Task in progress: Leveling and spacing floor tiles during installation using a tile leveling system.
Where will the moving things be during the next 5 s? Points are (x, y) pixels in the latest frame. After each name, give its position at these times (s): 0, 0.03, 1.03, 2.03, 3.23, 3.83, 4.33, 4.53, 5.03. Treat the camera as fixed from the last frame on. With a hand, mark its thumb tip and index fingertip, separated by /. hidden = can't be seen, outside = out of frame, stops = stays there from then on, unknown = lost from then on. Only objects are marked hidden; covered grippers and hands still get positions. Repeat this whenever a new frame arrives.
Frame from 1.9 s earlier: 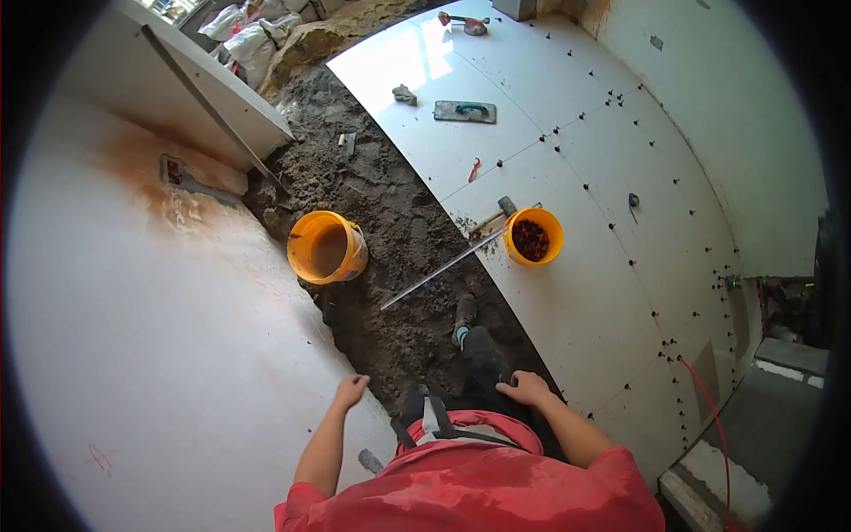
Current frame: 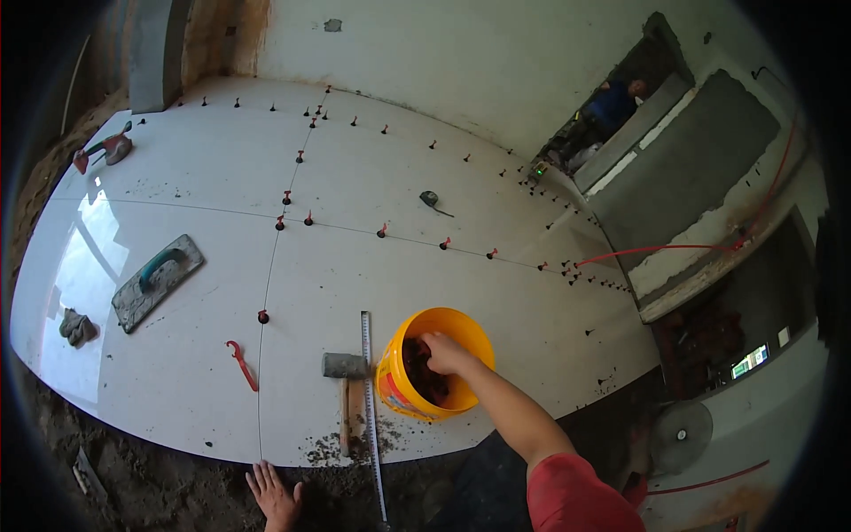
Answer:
black and red tile leveler: hidden hidden (323, 455) (275, 430) hidden hidden hidden hidden hidden
left hand: (301, 487)/(267, 467) (300, 488)/(266, 468) (314, 464)/(318, 449) (295, 468)/(259, 453) (297, 486)/(261, 475) (298, 484)/(263, 472) (297, 484)/(262, 471) stops
right hand: (433, 355)/(424, 344) (431, 354)/(423, 340) (325, 452)/(317, 446) (280, 428)/(281, 429) (255, 451)/(256, 451) (254, 446)/(255, 441) (255, 447)/(255, 443) (255, 442)/(255, 437) (248, 438)/(256, 434)

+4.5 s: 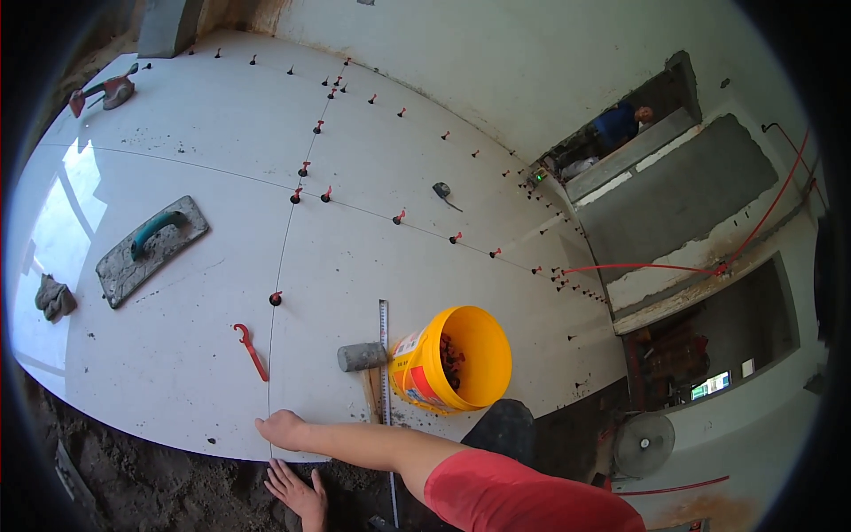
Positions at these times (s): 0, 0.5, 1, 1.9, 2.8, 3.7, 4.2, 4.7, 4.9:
black and red tile leveler: hidden hidden hidden (253, 436) (272, 414) (267, 419) (265, 421) stops
left hand: (313, 474)/(277, 462) (307, 474)/(273, 460) (297, 475)/(267, 464) (252, 464)/(255, 454) (294, 472)/(293, 468) (286, 467)/(298, 481) (274, 463)/(290, 474) stops
right hand: (267, 432)/(267, 427) (259, 427)/(268, 423) (262, 434)/(265, 428) (261, 433)/(253, 432) (281, 410)/(277, 411) (272, 416)/(273, 418) (278, 422)/(278, 422) (273, 424)/(271, 419) (265, 424)/(264, 418)

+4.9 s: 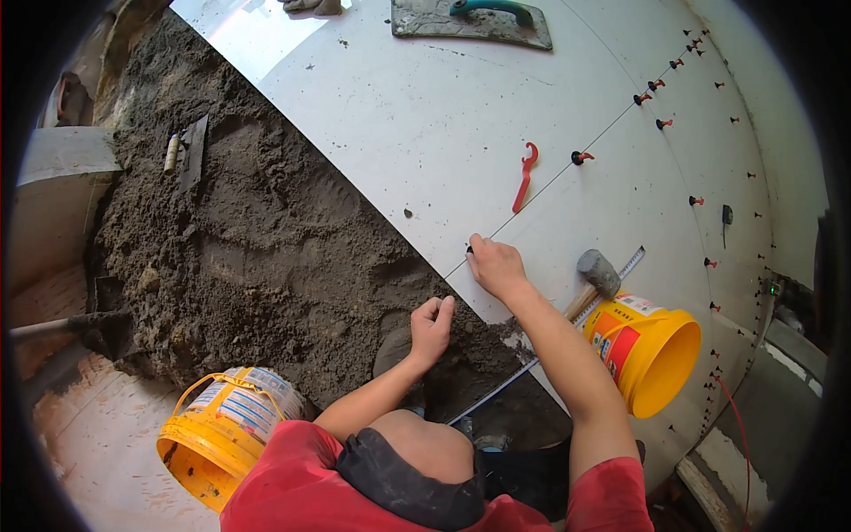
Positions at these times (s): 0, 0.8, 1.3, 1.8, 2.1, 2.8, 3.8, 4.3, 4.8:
red hook wrench: (525, 178) (525, 178) (525, 178) (525, 178) (525, 178) (525, 178) (525, 178) (532, 171) (526, 221)
left hand: (450, 300)/(449, 319) (444, 264)/(440, 265) (461, 250)/(462, 250) (460, 251)/(462, 253) (463, 251)/(464, 251) (458, 251)/(462, 251) (472, 259)/(473, 255) (471, 302)/(469, 257) (455, 312)/(462, 271)
right hand: (474, 256)/(478, 251) (466, 260)/(468, 251) (471, 252)/(482, 243) (465, 256)/(473, 243) (466, 249)/(478, 248) (466, 256)/(471, 246) (474, 255)/(484, 257) (528, 184)/(543, 184) (525, 232)/(528, 240)

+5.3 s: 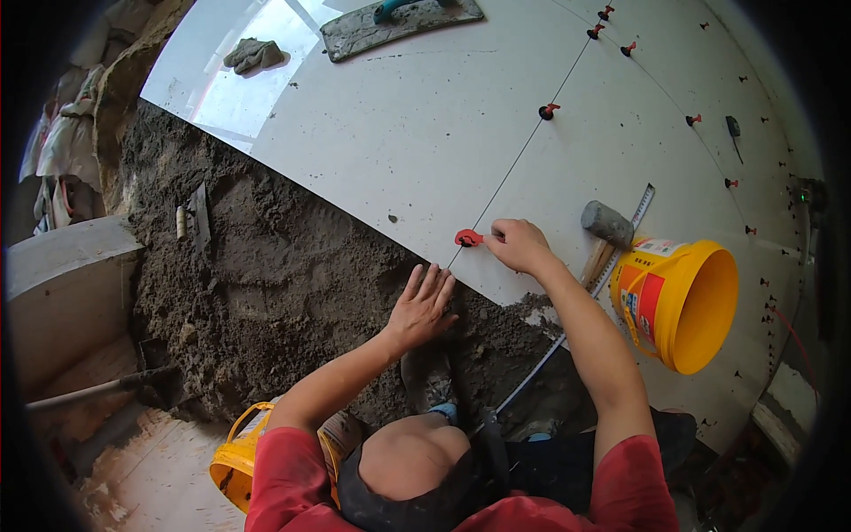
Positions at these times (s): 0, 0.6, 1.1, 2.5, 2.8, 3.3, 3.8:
red hook wrench: (480, 239) (483, 236) hidden (603, 349) (602, 347) (595, 339) (583, 333)
left hand: (455, 318)/(451, 277) (470, 277)/(464, 239) (468, 248)/(462, 241) (473, 292)/(446, 258) (470, 309)/(449, 274) (454, 315)/(444, 277) (437, 317)/(437, 281)
right hand: (486, 239)/(501, 245) (486, 239)/(498, 242) (482, 237)/(496, 243) (596, 344)/(590, 358) (596, 343)/(591, 355) (588, 336)/(586, 350) (583, 334)/(584, 344)

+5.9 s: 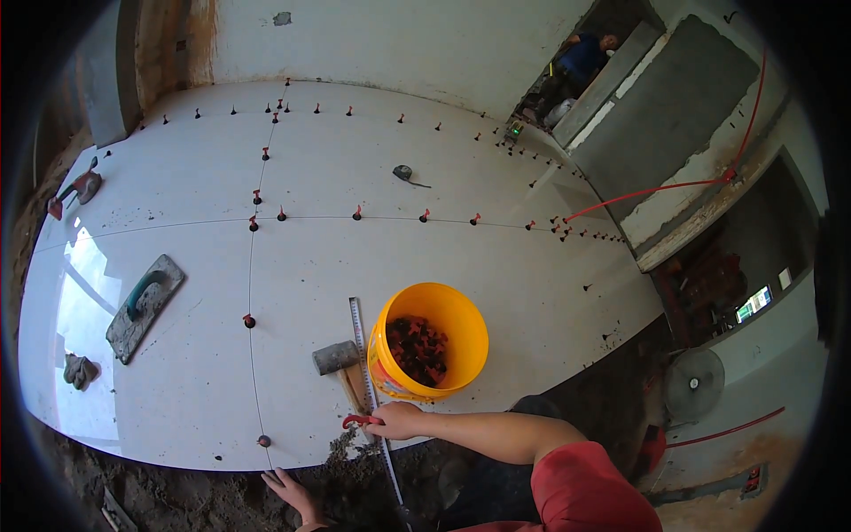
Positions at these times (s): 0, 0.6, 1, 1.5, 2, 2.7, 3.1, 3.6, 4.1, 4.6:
yellow bucket of tile levelers: (427, 342) (427, 342) (427, 342) (427, 342) (427, 342) (433, 339) (605, 276) (709, 357) (795, 369) hidden
red hook wrench: (368, 420) (364, 421) (362, 423) (432, 299) (468, 296) (493, 306) (690, 229) (755, 304) hidden hidden
left hand: (275, 471)/(263, 472) (261, 475)/(267, 467) (262, 473)/(265, 469) (306, 465)/(267, 462) (311, 471)/(275, 466) outside unknown
right hand: (366, 431)/(380, 430) (364, 433)/(378, 431) (362, 434)/(375, 432) (424, 308)/(427, 305) (461, 307)/(471, 305) (485, 330)/(481, 329) (692, 263)/(689, 266) (788, 337)/(778, 352) unknown

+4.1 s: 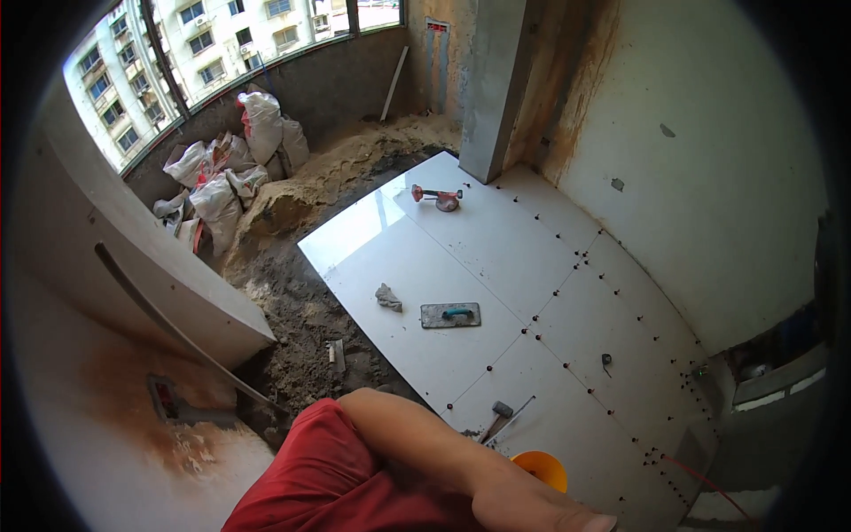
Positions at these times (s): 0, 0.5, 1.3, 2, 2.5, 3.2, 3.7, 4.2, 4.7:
yellow bucket of tile levelers: (539, 473) (491, 489) (472, 485) (486, 439) (502, 359) (484, 348) (474, 352) (481, 341) (481, 341)
red hook wrench: (537, 506) (501, 524) (495, 489) (490, 462) (516, 370) (500, 354) (491, 364) (487, 340) hidden
left hand: (564, 467)/(588, 427) (370, 387)/(363, 382) (362, 371)/(359, 367) (396, 320)/(390, 319) (442, 249)/(439, 249) (469, 294)/(479, 286) (502, 315)/(513, 312) (497, 311)/(508, 308) (458, 280)/(470, 274)
right hand: (558, 475)/(557, 478) (492, 513)/(487, 516) (457, 494)/(451, 499) (483, 452)/(478, 459) (506, 366)/(504, 369) (492, 348)/(498, 356) (486, 356)/(488, 364) (485, 337)/(488, 340) (493, 338)/(494, 341)

